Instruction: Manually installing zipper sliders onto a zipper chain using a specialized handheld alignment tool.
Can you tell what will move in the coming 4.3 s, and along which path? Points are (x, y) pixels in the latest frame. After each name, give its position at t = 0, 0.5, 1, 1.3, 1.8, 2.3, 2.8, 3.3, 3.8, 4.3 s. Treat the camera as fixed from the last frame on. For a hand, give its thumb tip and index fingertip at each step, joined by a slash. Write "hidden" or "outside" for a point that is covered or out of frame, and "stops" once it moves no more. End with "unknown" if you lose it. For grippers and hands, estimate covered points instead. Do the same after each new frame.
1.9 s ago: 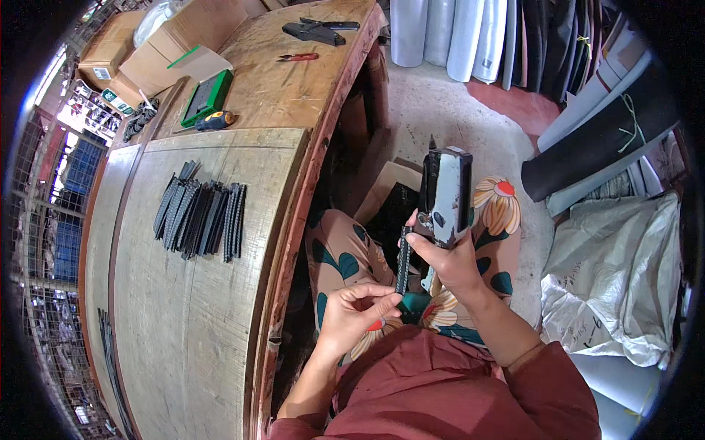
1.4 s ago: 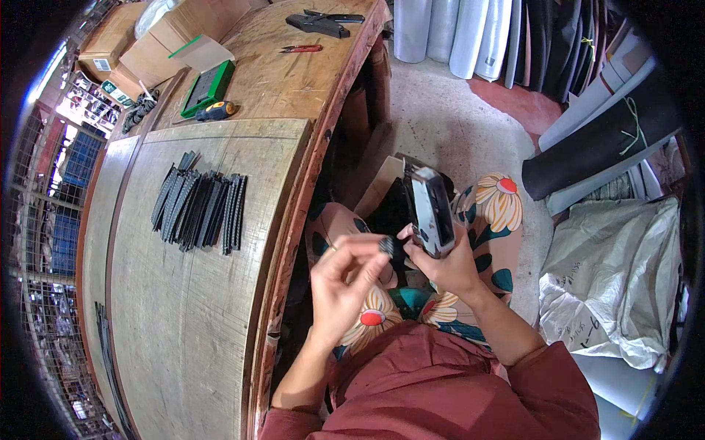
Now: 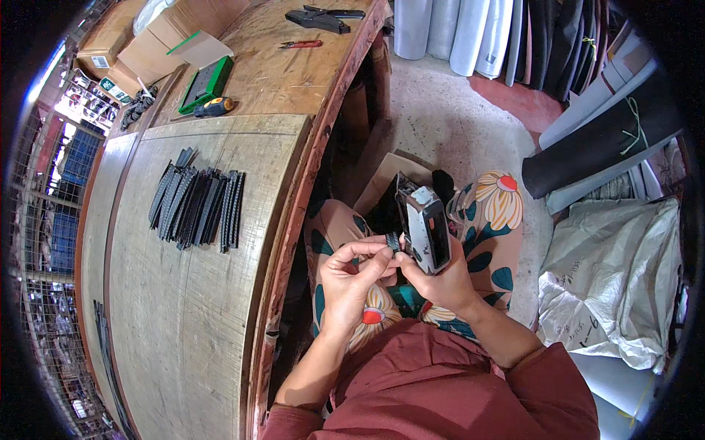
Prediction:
grey and black plier stapler tool: (424, 228) (426, 231) (422, 273) (421, 273) (429, 274) (428, 269) (431, 251) (471, 241) (448, 243) (456, 241)
black stitched strip: (392, 243) (391, 246) (382, 249) (387, 250) (394, 248) (399, 231) (395, 199) hidden hidden hidden
left hand: (385, 253)/(385, 248) (384, 252)/(382, 247) (378, 260)/(374, 251) (382, 265)/(379, 255) (355, 239)/(367, 245) (384, 259)/(435, 253) (385, 199)/(396, 179) (328, 187)/(313, 161) (232, 236)/(220, 232) (254, 232)/(237, 229)
right hand: (402, 259)/(404, 235) (407, 265)/(410, 241) (451, 287)/(447, 252) (452, 285)/(448, 252) (434, 293)/(440, 267) (399, 315)/(401, 272) (413, 289)/(413, 276) (448, 269)/(446, 261) (432, 272)/(428, 267) (433, 270)/(429, 261)

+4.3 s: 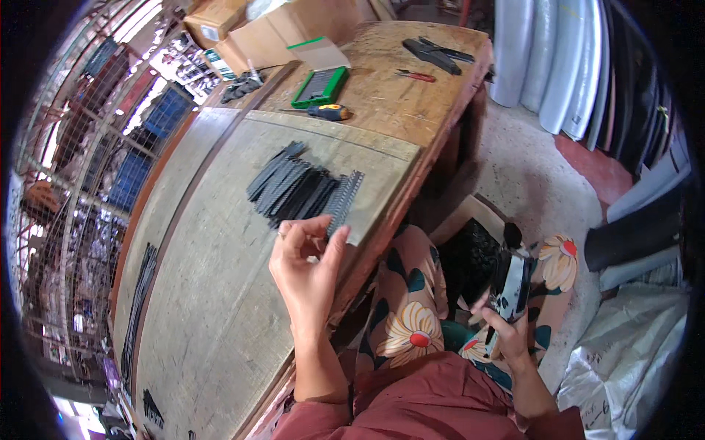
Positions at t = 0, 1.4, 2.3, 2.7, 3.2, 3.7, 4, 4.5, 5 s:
grey and black plier stapler tool: (512, 288) (505, 274) (494, 271) (496, 271) (485, 301) (477, 310) (477, 312) (485, 313) (477, 303)
black stitched strip: (345, 202) (461, 279) (467, 270) (468, 271) (447, 273) (456, 280) (456, 282) (459, 281) (462, 263)
left hand: (349, 233)/(333, 226) (454, 275)/(454, 269) (456, 278)/(457, 277) (457, 280)/(458, 277) (438, 280)/(438, 273) (449, 292)/(447, 284) (448, 295)/(448, 289) (425, 263)/(443, 276) (442, 286)/(477, 282)
right hand: (486, 309)/(486, 300) (470, 295)/(480, 278) (470, 288)/(480, 269) (468, 288)/(480, 273) (496, 320)/(508, 287) (504, 326)/(509, 298) (504, 328)/(509, 300) (473, 337)/(485, 318) (449, 336)/(455, 310)

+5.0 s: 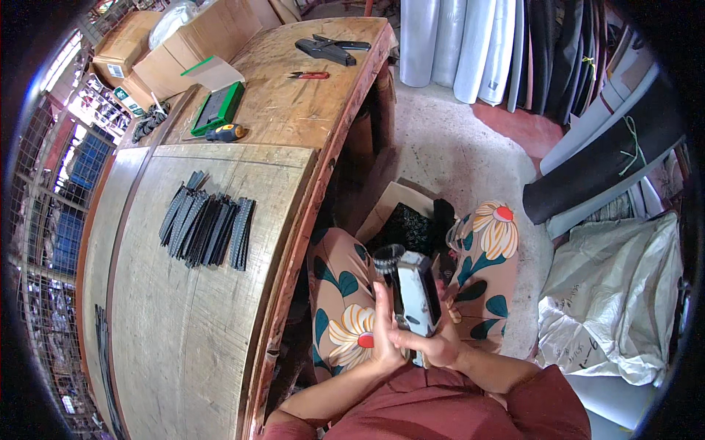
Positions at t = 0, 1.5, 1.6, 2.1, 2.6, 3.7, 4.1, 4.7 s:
grey and black plier stapler tool: (415, 295) (444, 278) (442, 280) (457, 232) (447, 222) (427, 261) (425, 258) (421, 294)
black stitched strip: (245, 234) (245, 234) (245, 231) (393, 272) (410, 287) (394, 273) (394, 272) (370, 270)
left hand: (375, 286)/(412, 272) (239, 257)/(229, 253) (239, 256)/(231, 255) (377, 306)/(378, 293) (402, 321)/(402, 312) (385, 276)/(387, 271) (388, 279)/(388, 275) (367, 277)/(365, 273)
right hand: (393, 335)/(393, 308) (427, 304)/(424, 299) (424, 306)/(422, 301) (418, 268)/(421, 254) (413, 258)/(417, 249) (404, 292)/(409, 274) (403, 286)/(408, 267) (436, 314)/(436, 274)

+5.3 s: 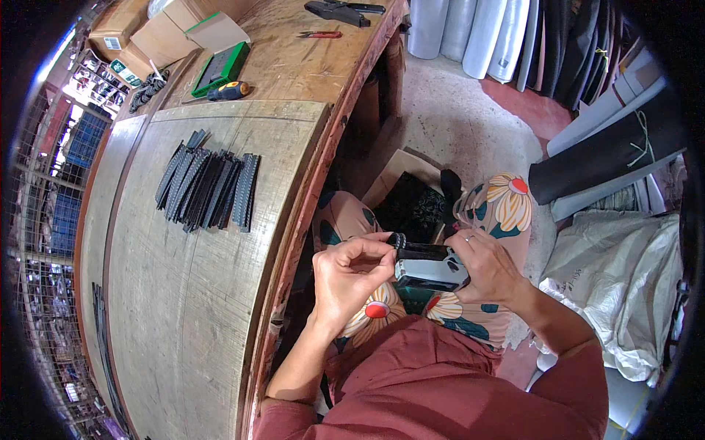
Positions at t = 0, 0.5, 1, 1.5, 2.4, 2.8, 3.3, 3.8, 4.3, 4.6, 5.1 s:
grey and black plier stapler tool: (428, 267) (432, 266) (433, 274) (433, 243) (473, 239) (451, 246) (456, 233) (402, 248) (398, 255) (391, 254) (401, 255)
black stitched strip: (397, 241) (401, 243) (405, 230) (402, 201) hidden hidden hidden hidden hidden hidden hidden
black stitched strip: (249, 192) (249, 192) (249, 192) (249, 192) (250, 186) (250, 183) (373, 187) hidden hidden hidden hidden
left hand: (392, 256)/(389, 248) (386, 248)/(386, 244) (396, 261)/(449, 257) (389, 211)/(396, 185) (310, 180)/(301, 161) (250, 208)/(238, 205) (367, 224)/(361, 208) (412, 241)/(422, 247) (405, 247)/(414, 262) (395, 247)/(410, 263) (403, 247)/(413, 262)
right hand: (457, 283)/(456, 249) (455, 283)/(457, 254) (403, 315)/(407, 268) (409, 284)/(411, 273) (450, 269)/(448, 262) (432, 275)/(432, 267) (434, 266)/(432, 258) (392, 277)/(419, 256) (446, 237)/(445, 223) (447, 239)/(448, 223) (451, 217)/(463, 198)

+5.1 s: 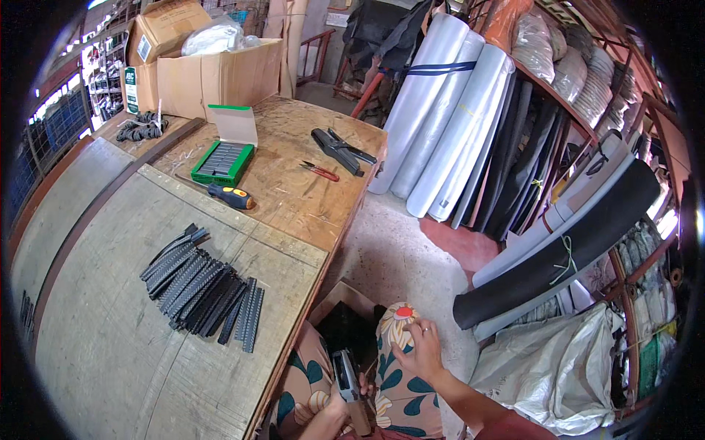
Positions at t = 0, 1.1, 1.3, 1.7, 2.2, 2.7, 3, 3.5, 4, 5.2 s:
grey and black plier stapler tool: (346, 377) (349, 376) (349, 376) (348, 375) (347, 376) (337, 378) (324, 372) (335, 365) (347, 372) (410, 336)
left hand: (347, 371)/(357, 384) (352, 372)/(360, 383) (349, 373)/(357, 381) (349, 372)/(357, 381) (348, 374)/(356, 382) (339, 370)/(350, 374) (329, 368)/(337, 374) (330, 355)/(341, 364) (329, 351)/(340, 355) (362, 404)/(360, 399)
right hand: (397, 348)/(408, 334) (404, 354)/(412, 345) (407, 354)/(414, 348) (400, 351)/(410, 345) (409, 352)/(415, 348) (418, 370)/(424, 369) (422, 368)/(431, 362) (333, 413)/(360, 360) (349, 401)/(359, 358) (381, 366)/(384, 356)

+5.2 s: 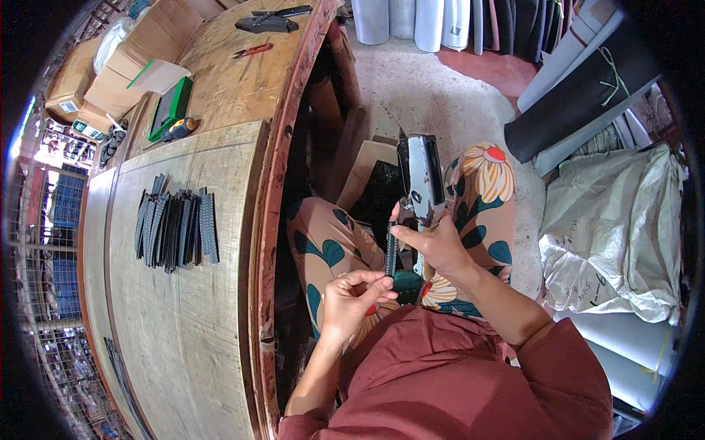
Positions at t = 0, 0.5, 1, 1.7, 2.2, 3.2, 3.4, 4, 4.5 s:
grey and black plier stapler tool: (422, 179) (413, 188) (426, 234) (412, 214) (415, 211) (406, 263) (406, 263) (410, 269) (387, 232)
black stitched strip: (391, 250) (394, 256) (382, 243) (382, 232) (384, 231) (366, 246) (365, 246) (369, 249) (343, 206)
left hand: (386, 282)/(386, 274) (387, 269)/(386, 261) (367, 235)/(367, 230) (373, 240)/(376, 235) (378, 240)/(377, 236) (360, 263)/(356, 256) (360, 263)/(356, 256) (337, 240)/(371, 235) (350, 253)/(378, 215)
right hand: (394, 228)/(395, 213) (394, 237)/(396, 221) (398, 259)/(396, 237) (394, 247)/(395, 224) (392, 246)/(396, 227) (442, 268)/(430, 237) (442, 267)/(429, 236) (404, 299)/(404, 273) (380, 283)/(372, 255)

